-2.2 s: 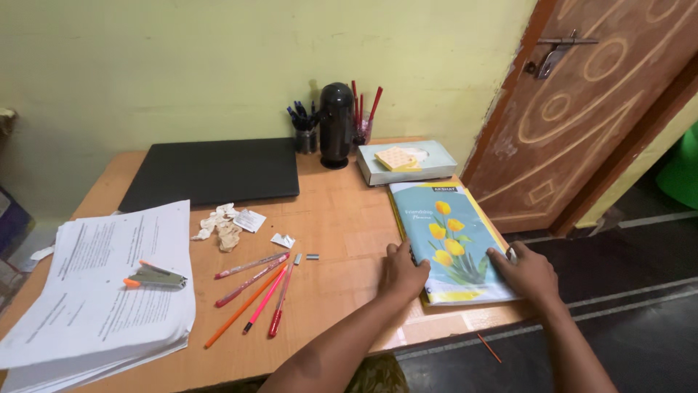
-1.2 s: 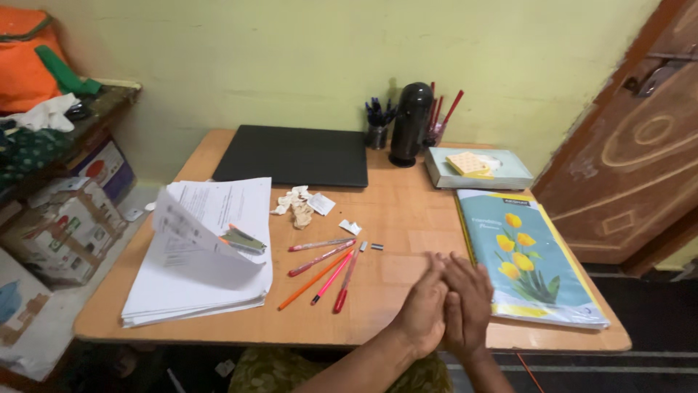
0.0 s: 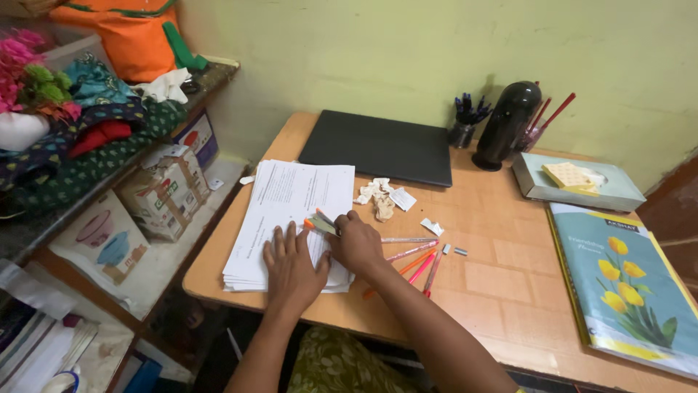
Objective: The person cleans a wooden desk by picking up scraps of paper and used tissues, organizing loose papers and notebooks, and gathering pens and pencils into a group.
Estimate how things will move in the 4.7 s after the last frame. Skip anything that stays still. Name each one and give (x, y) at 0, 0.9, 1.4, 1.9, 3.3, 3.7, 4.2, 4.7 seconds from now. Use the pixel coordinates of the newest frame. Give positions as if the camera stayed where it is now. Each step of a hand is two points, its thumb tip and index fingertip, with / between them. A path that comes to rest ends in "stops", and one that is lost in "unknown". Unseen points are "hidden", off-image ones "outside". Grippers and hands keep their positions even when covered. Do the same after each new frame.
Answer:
stack of printed papers: (294, 224) (294, 224) (294, 224) (297, 226) (276, 262) (290, 200) (285, 176) (290, 180)
grey and orange stapler: (323, 225) (621, 288) (628, 295) stops
left hand: (326, 256)/(302, 231) (329, 260)/(334, 231) (334, 257)/(334, 233) (315, 248)/(301, 233) (237, 275)/(237, 263) (241, 239)/(231, 206) (248, 198)/(226, 171) (252, 208)/(242, 193)
right hand: (329, 237)/(337, 229) (607, 298)/(625, 305) (498, 274)/(511, 264) (339, 245)/(352, 228) (310, 261)/(338, 250) (330, 218)/(336, 226) (321, 208)/(331, 199) (316, 232)/(322, 219)

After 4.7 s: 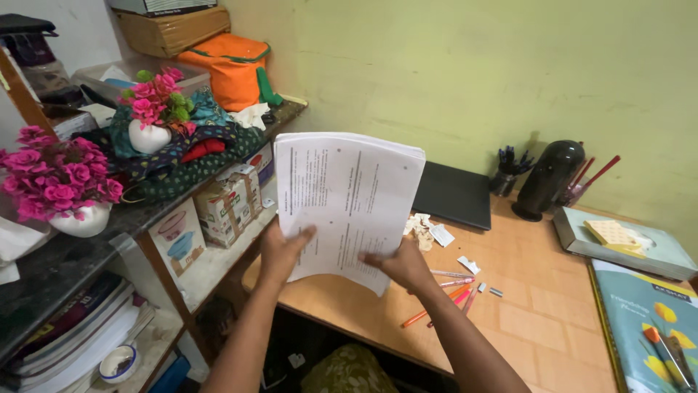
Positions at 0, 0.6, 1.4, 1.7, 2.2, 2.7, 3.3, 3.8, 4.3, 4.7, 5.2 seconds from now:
stack of printed papers: (345, 207) (345, 218) (354, 278) (359, 271) (435, 300) (556, 304) (596, 342) (610, 328) stops
left hand: (310, 227)/(302, 214) (305, 251)/(298, 238) (316, 295)/(313, 279) (315, 289)/(318, 270) (366, 302)/(378, 281) (485, 303)/(484, 280) (535, 343)/(524, 333) outside (256, 325)/(247, 277) outside outside
right hand: (362, 256)/(367, 246) (368, 258)/(374, 254) (388, 277)/(390, 281) (396, 276)/(395, 279) (519, 230)/(499, 231) (611, 342)/(619, 337) (639, 363)/(670, 355) (585, 337)/(611, 330) (357, 288)/(365, 276) (158, 324)/(169, 311) outside

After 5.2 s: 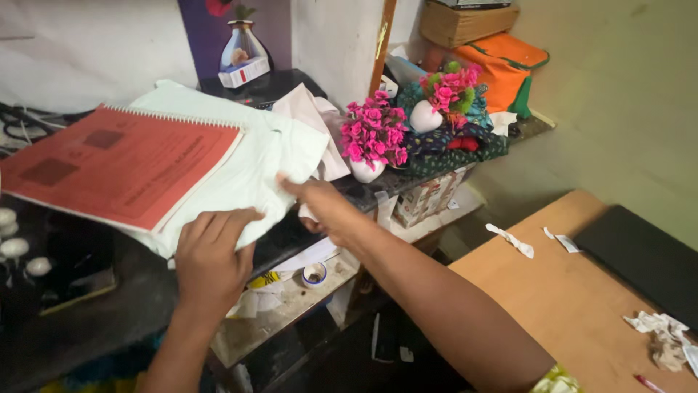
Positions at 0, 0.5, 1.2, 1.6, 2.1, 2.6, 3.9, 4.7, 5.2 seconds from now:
large pale green envelope: (245, 158) (277, 160) (280, 59) (659, 254) outside outside (573, 257) stops
crumpled white tissue: (308, 213) (351, 248) (419, 302) hidden hidden hidden hidden hidden hidden
left hand: (256, 238)/(258, 212) (218, 233)/(192, 172) (173, 29)/(186, 13) (523, 105)/(528, 83) outside (648, 370)/(675, 392) outside outside outside
right hand: (283, 177)/(282, 195) (315, 85)/(310, 102) (397, 265)/(384, 288) (523, 260)/(488, 267) outside outside outside outside outside

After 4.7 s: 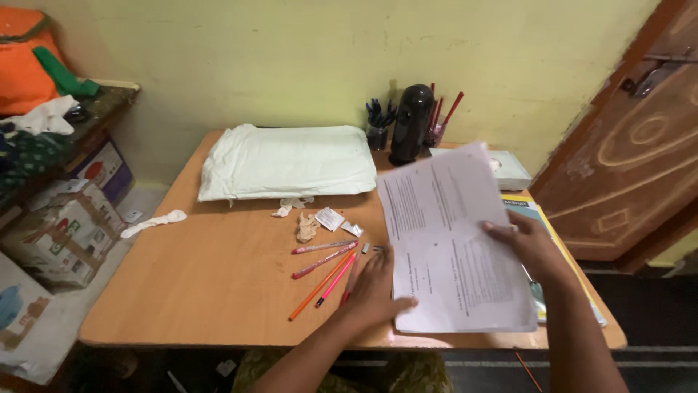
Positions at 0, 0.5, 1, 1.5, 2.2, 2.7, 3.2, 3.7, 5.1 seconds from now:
stack of printed papers: (456, 242) (332, 226) outside hidden hidden hidden hidden hidden hidden
left hand: (415, 301)/(387, 245) (307, 285)/(312, 265) outside unknown
right hand: (486, 229)/(491, 219) (394, 201)/(394, 196) (120, 301)/(132, 278) outside outside unknown

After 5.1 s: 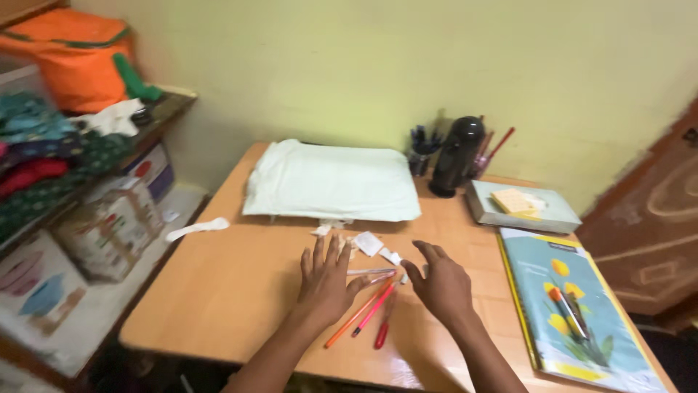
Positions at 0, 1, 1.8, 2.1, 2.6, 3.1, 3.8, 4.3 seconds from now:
large pale green envelope: (330, 182) (320, 177) (304, 163) (356, 193) (547, 280) (569, 278) (557, 271) (557, 271)
left hand: (367, 278)/(345, 240) (332, 188)/(329, 198) (322, 179)/(304, 173) (354, 200)/(349, 191) (512, 257)/(500, 254) (497, 252)/(487, 233) (422, 252)/(413, 250) (426, 266)/(428, 257)
right hand: (405, 264)/(418, 244) (438, 258)/(434, 250) (435, 259)/(437, 256) (433, 257)/(439, 246) (431, 262)/(436, 247) (442, 253)/(435, 238) (446, 249)/(447, 245) (453, 248)/(455, 244)

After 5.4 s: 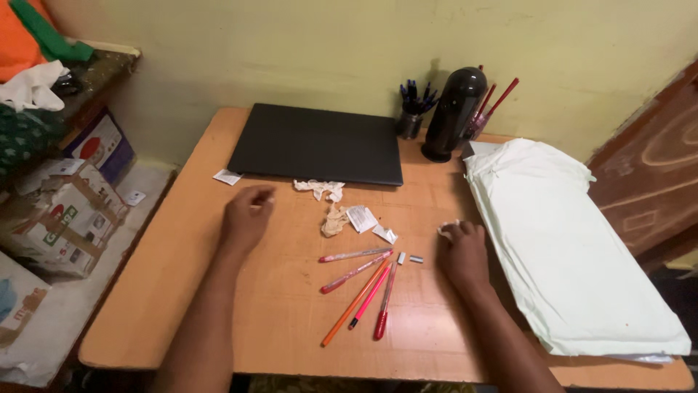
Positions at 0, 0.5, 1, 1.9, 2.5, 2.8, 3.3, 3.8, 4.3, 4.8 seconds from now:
bunch of red, pink and orange pens and pencils: (365, 286) (365, 286) (365, 286) (352, 277) (319, 279) (314, 279) (155, 344) outside outside outside
crumpled white tissue: (448, 228) (434, 199) (447, 232) (445, 240) (445, 240) (445, 240) (445, 240) hidden hidden hidden
small metal staple strips: (409, 259) (409, 259) (409, 259) hidden hidden (322, 268) hidden hidden hidden hidden
left hand: (268, 196)/(269, 187) (268, 201)/(269, 190) (378, 293)/(358, 238) (351, 279)/(350, 265) (330, 250)/(334, 261) (306, 252)/(319, 255) (157, 290)/(175, 289) outside outside unknown
right hand: (446, 238)/(442, 227) (420, 210)/(423, 211) (424, 234)/(441, 241) (404, 276)/(401, 268) (396, 263)/(399, 253) (323, 283)/(321, 268) (138, 341)/(111, 345) outside outside outside

